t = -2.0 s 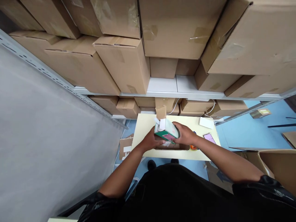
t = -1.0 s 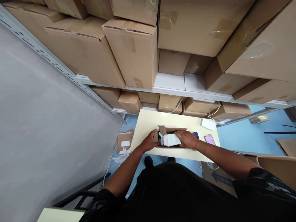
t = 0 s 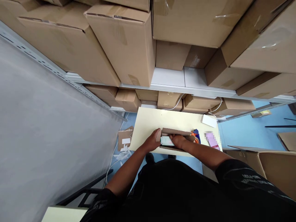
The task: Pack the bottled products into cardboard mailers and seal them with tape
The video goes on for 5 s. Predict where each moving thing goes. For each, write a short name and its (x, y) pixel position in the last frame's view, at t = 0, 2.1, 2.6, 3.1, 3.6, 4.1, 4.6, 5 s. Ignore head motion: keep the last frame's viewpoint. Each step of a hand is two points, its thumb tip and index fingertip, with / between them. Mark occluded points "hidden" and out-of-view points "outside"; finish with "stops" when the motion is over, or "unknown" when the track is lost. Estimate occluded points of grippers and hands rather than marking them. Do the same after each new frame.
green and white product box: (168, 141) (166, 143) (138, 190) outside outside outside outside outside
brown cardboard mailer: (173, 137) (165, 140) (134, 188) outside outside outside outside outside
left hand: (160, 143)/(160, 128) (155, 155)/(150, 149) outside/(116, 220) outside outside unknown
right hand: (173, 142)/(170, 137) (179, 138)/(176, 135) (151, 163)/(152, 161) outside outside outside outside outside

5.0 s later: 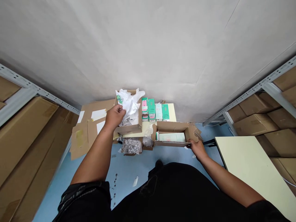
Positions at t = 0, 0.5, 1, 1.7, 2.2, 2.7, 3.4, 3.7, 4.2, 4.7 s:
green and white product box: (171, 137) (175, 139) (190, 141) (247, 163) (279, 184) (282, 182) (285, 183) hidden hidden hidden
brown cardboard mailer: (173, 134) (174, 134) (188, 136) (251, 158) (286, 179) (288, 178) (288, 177) (285, 178) (282, 177) (282, 177)
small white printed packet: (121, 110) (169, 135) (181, 135) (240, 153) (273, 173) (276, 172) (284, 175) (284, 175) hidden hidden
blue and orange tape dispenser: outside outside outside outside outside outside outside outside outside (273, 215)
left hand: (125, 111)/(123, 111) (165, 132)/(164, 127) (168, 141)/(168, 129) (232, 155)/(226, 139) (267, 171)/(262, 158) (263, 164)/(268, 157) (268, 161)/(271, 162) (267, 161)/(280, 160) (266, 161)/(272, 165) (264, 160)/(270, 164)
right hand: (188, 139)/(187, 139) (190, 141)/(188, 140) (203, 146)/(201, 145) (268, 175)/(255, 172) outside/(283, 195) unknown

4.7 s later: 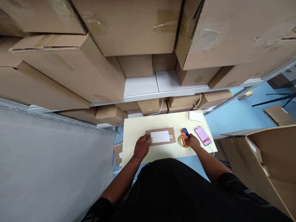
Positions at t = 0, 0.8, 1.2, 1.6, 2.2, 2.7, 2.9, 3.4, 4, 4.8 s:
brown cardboard mailer: (160, 136) (156, 141) (153, 142) (153, 141) (153, 141) (153, 141) (155, 139) (154, 137) (157, 137) (163, 136)
blue and orange tape dispenser: (184, 138) (156, 135) (158, 136) (156, 136) (155, 138) (161, 138) (160, 137) (159, 137) (162, 136) (191, 133)
left hand: (149, 141)/(152, 135) (148, 142)/(151, 136) (146, 138)/(150, 137) (147, 135)/(148, 139) (145, 139)/(147, 139) (142, 139)/(145, 140) (145, 138)/(147, 139) (147, 143)/(147, 131) (153, 148)/(154, 130) (153, 147)/(153, 129)
right hand: (186, 139)/(188, 138) (162, 139)/(156, 130) (164, 140)/(158, 131) (162, 140)/(157, 131) (163, 142)/(155, 133) (167, 142)/(162, 133) (164, 143)/(161, 133) (162, 143)/(159, 133) (165, 142)/(161, 132) (196, 138)/(191, 129)

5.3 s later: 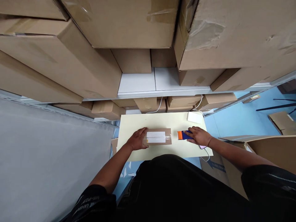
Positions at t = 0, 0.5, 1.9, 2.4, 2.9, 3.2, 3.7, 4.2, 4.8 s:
blue and orange tape dispenser: (184, 135) (176, 135) (178, 137) stops
left hand: (147, 147)/(148, 128) (147, 147)/(148, 128) (147, 148)/(149, 128) (148, 150)/(148, 129) (134, 140)/(140, 136) (141, 141)/(143, 138) (142, 142)/(143, 138) (140, 142)/(142, 136) (135, 138)/(140, 138)
right hand: (188, 140)/(184, 132) (178, 140)/(175, 132) (181, 137)/(180, 136) (179, 135)/(179, 133) (174, 140)/(170, 137) (172, 140)/(170, 138) (171, 141)/(170, 138) (171, 141)/(169, 137) (170, 136)/(167, 139)

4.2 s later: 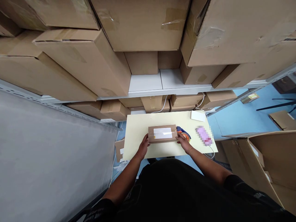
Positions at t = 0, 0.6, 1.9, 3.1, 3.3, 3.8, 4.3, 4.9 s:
brown cardboard mailer: (163, 133) (160, 137) (160, 132) (160, 132) (161, 135) (159, 135) (157, 137) (156, 135)
blue and orange tape dispenser: (183, 134) (183, 134) (183, 134) (183, 144) (182, 147) (176, 153) stops
left hand: (148, 138)/(149, 133) (143, 135)/(147, 135) (144, 135)/(144, 134) (175, 135)/(175, 135) (175, 131)/(176, 131) (173, 131)/(174, 129) (171, 128)/(173, 126) (154, 145)/(154, 132)
right hand: (177, 137)/(175, 134) (176, 132)/(173, 135) (185, 135)/(187, 134) (186, 148)/(188, 138) (183, 153)/(187, 143) (176, 158)/(178, 148) (174, 157)/(175, 148) (175, 157)/(176, 148)

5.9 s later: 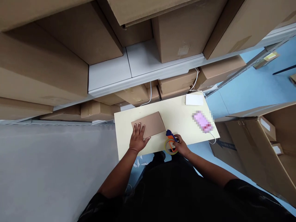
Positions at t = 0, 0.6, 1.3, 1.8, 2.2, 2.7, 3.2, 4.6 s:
brown cardboard mailer: (148, 126) (157, 124) (157, 127) (156, 127) (157, 127) (156, 126) (157, 125) (155, 119)
blue and orange tape dispenser: (171, 142) (173, 130) (173, 121) (171, 121) (173, 126) (176, 150) (174, 147) (176, 130)
left hand: (150, 136)/(145, 125) (154, 144)/(155, 128) (161, 144)/(158, 129) (162, 143)/(160, 127) (162, 143)/(160, 128) (163, 141)/(160, 126) (168, 137)/(160, 123) (157, 129)/(158, 119)
right hand: (174, 143)/(173, 137) (174, 133)/(176, 129) (175, 121)/(174, 116) (172, 118)/(171, 115) (175, 125)/(174, 121) (178, 149)/(177, 141) (175, 150)/(174, 140) (178, 132)/(176, 124)

